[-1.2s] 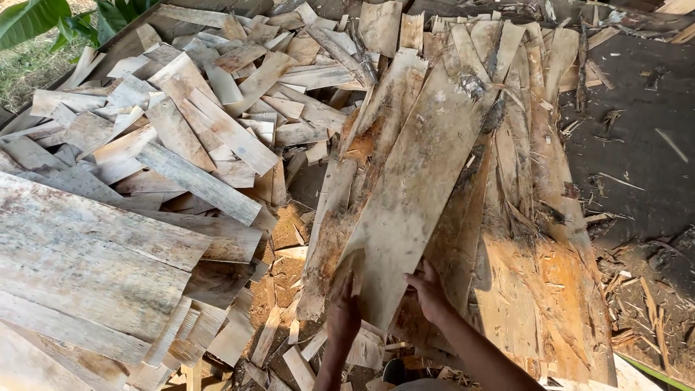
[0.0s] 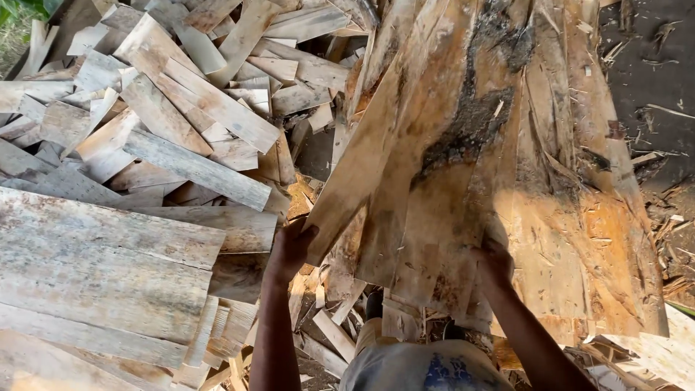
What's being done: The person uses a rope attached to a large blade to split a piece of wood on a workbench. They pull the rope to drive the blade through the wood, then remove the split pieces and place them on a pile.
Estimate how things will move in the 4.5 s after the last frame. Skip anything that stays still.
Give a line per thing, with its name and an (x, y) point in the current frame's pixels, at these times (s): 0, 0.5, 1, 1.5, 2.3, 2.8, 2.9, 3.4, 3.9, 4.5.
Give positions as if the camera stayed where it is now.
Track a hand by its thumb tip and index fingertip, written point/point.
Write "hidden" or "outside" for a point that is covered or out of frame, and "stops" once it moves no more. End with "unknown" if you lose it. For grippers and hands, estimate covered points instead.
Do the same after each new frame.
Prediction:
long pale veneer sheet: (375, 136) (354, 142) (355, 137) (360, 132) (372, 134) (390, 138) (391, 136) (400, 131) (409, 111) (413, 111)
wide veneer piece with grey bark end: (456, 195) (451, 196) (600, 202) hidden hidden hidden hidden hidden hidden hidden
narrow dark bark strip: hidden hidden (506, 102) (506, 102) (511, 83) (490, 96) (486, 94) (618, 154) hidden hidden
tan veneer piece with dark bark edge: hidden hidden (491, 229) (491, 229) (525, 245) (434, 259) stops
left hand: (315, 228)/(315, 221) (300, 224)/(306, 222) (307, 222)/(310, 220) (320, 222)/(313, 209) (341, 223)/(327, 203) (363, 235)/(350, 213) (366, 235)/(355, 214) (368, 238)/(357, 215) (368, 237)/(362, 216) (374, 244)/(373, 230)
right hand: (470, 250)/(478, 242) (463, 223)/(483, 214) (619, 263)/(643, 251) unknown

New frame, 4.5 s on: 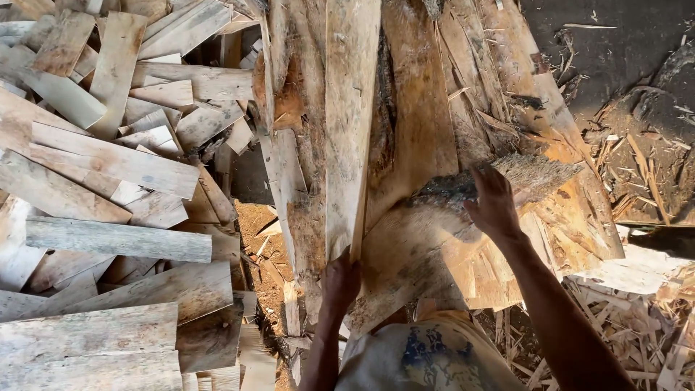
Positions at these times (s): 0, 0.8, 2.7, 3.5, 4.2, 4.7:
long pale veneer sheet: (350, 109) (362, 112) (342, 119) (337, 130) (331, 136) (328, 141)
grey bark fragment: (527, 179) (609, 184) hidden hidden hidden hidden
thin bent veneer scrap with bark: outside outside outside outside outside (402, 37)
left hand: (358, 260)/(352, 245) (392, 263)/(368, 227) (376, 247)/(360, 229) (366, 261)/(358, 247) unknown
right hand: (465, 200)/(476, 164) (583, 193)/(600, 190) unknown

